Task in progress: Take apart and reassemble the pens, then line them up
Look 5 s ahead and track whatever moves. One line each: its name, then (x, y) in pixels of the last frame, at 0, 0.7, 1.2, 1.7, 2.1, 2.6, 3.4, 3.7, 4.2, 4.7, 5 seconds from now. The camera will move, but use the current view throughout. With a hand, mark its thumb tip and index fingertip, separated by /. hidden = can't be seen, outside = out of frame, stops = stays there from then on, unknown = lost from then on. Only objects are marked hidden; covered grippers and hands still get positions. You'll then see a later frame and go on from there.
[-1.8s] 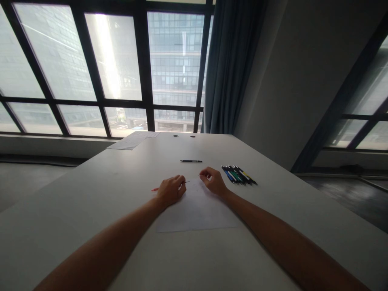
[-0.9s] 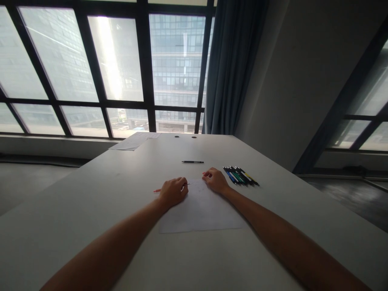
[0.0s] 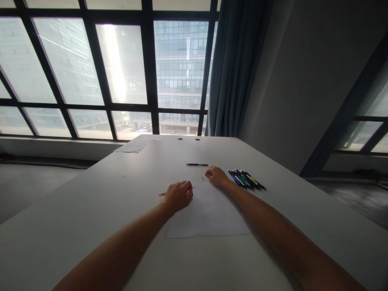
pink pen barrel: (175, 192) (174, 191) (174, 191) (175, 191) (174, 191) (175, 191) (175, 191) (174, 190) (175, 189) (177, 186) (184, 186)
left hand: (190, 190)/(190, 190) (189, 189)/(190, 190) (190, 189)/(190, 190) (190, 189)/(190, 190) (190, 189)/(190, 190) (190, 189)/(191, 189) (192, 185)/(191, 186) (192, 185)/(191, 187) (189, 187)/(191, 184) (186, 188)/(194, 176) (191, 187)/(195, 176)
right hand: (208, 175)/(206, 176) (215, 179)/(213, 181) (213, 176)/(212, 176) (214, 176)/(212, 174) (205, 182)/(200, 180) (208, 181)/(204, 178) (208, 176)/(207, 178) (209, 175)/(209, 178) (209, 176)/(210, 178) (205, 180)/(203, 179) (197, 186)/(195, 183)

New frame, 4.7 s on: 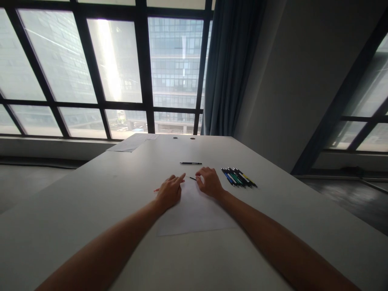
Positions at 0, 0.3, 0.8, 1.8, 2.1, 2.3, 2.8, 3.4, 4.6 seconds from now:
pink pen barrel: (169, 184) (176, 184) (187, 178) (185, 179) (183, 183) (175, 180) (172, 183) (171, 185) (167, 180)
left hand: (179, 186)/(186, 174) (183, 185)/(188, 174) (179, 180)/(179, 179) (173, 180)/(174, 179) (178, 183)/(179, 183) (171, 179)/(173, 181) (166, 180)/(172, 177) (182, 185)/(182, 184) (176, 178)/(175, 180)
right hand: (197, 178)/(196, 177) (189, 184)/(188, 181) (200, 174)/(200, 178) (199, 177)/(199, 178) (199, 177)/(198, 177) (206, 174)/(204, 173) (207, 175)/(204, 175) (200, 180)/(200, 180) (204, 174)/(201, 177)

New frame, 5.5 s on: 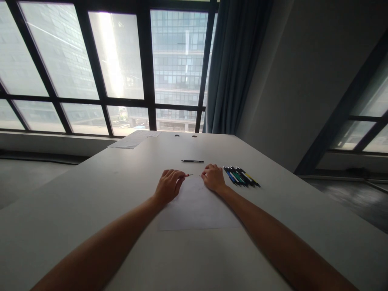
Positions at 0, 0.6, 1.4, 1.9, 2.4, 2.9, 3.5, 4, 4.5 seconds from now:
small pink pen tip: hidden hidden hidden hidden hidden (208, 173) (193, 178) stops
right hand: (202, 174)/(203, 176) (196, 174)/(195, 177) (193, 176)/(193, 179) (191, 178)/(190, 180) (195, 176)/(193, 173) (208, 174)/(206, 174) (194, 178)/(192, 178) stops

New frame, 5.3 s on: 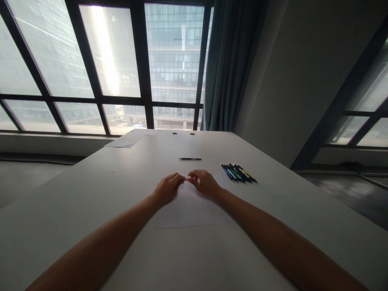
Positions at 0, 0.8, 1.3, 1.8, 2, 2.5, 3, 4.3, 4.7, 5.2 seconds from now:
pink pen barrel: (173, 181) (175, 181) (182, 178) (193, 176) (202, 174) (203, 174) (204, 175) (206, 170) stops
left hand: (183, 181)/(186, 181) (183, 181)/(186, 181) (183, 180)/(182, 179) (186, 184)/(184, 181) (184, 182)/(182, 182) (182, 181)/(180, 186) (182, 181)/(179, 186) (182, 184)/(183, 187) (182, 184)/(183, 187) (184, 184)/(184, 181)
right hand: (189, 179)/(190, 180) (190, 179)/(190, 181) (191, 178)/(186, 172) (192, 181)/(186, 178) (187, 183)/(197, 181) (189, 183)/(200, 183) (190, 181)/(200, 182) (205, 159)/(200, 171) (200, 174)/(202, 178) (198, 172)/(200, 174)

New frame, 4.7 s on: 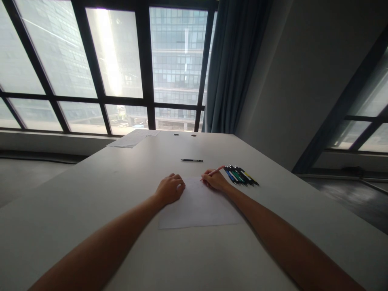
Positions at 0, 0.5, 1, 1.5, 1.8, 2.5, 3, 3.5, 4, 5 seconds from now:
pink pen barrel: (213, 173) (211, 171) (197, 173) (210, 164) (212, 159) (254, 171) (255, 177) stops
black pen: (192, 160) (192, 160) (192, 160) (192, 160) (192, 160) (192, 160) (192, 160) (192, 160) (195, 159) (185, 172)
left hand: (184, 185)/(184, 188) (185, 185)/(186, 183) (185, 182)/(184, 183) (187, 187)/(185, 182) (186, 187)/(184, 182) (185, 186)/(185, 183) (185, 185)/(185, 184) (184, 181)/(183, 185) (183, 181)/(183, 185) (180, 171)/(183, 170)
right hand: (202, 176)/(203, 179) (199, 174)/(202, 176) (207, 158)/(195, 170) (229, 151)/(216, 161) (219, 153)/(214, 160) (255, 173)/(255, 171) (253, 173)/(253, 172) (201, 162)/(200, 157) (204, 163)/(201, 161) (195, 180)/(192, 174)

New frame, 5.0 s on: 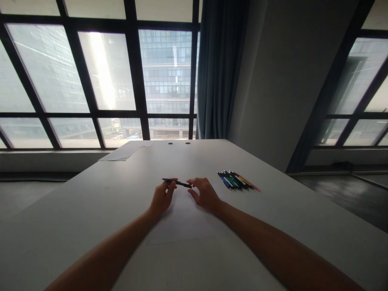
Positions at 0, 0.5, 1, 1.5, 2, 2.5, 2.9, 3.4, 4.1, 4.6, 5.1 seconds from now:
black pen: (178, 183) (175, 188) (186, 183) (184, 183) (185, 189) (191, 191) (192, 181) (187, 184) (180, 191) stops
left hand: (174, 182)/(177, 180) (179, 189)/(182, 184) (178, 188)/(178, 185) (177, 187)/(176, 186) (181, 192)/(180, 190) (191, 212)/(193, 196) (182, 195)/(189, 191) (173, 187)/(178, 185) (181, 193)/(183, 192) stops
right hand: (190, 189)/(186, 183) (191, 187)/(189, 180) (197, 178)/(199, 186) (195, 183)/(195, 174) (194, 186)/(192, 185) (193, 188)/(187, 179) (194, 185)/(189, 176) (192, 184)/(194, 182) (190, 187)/(190, 193) (187, 193)/(188, 188) (190, 189)/(190, 191)

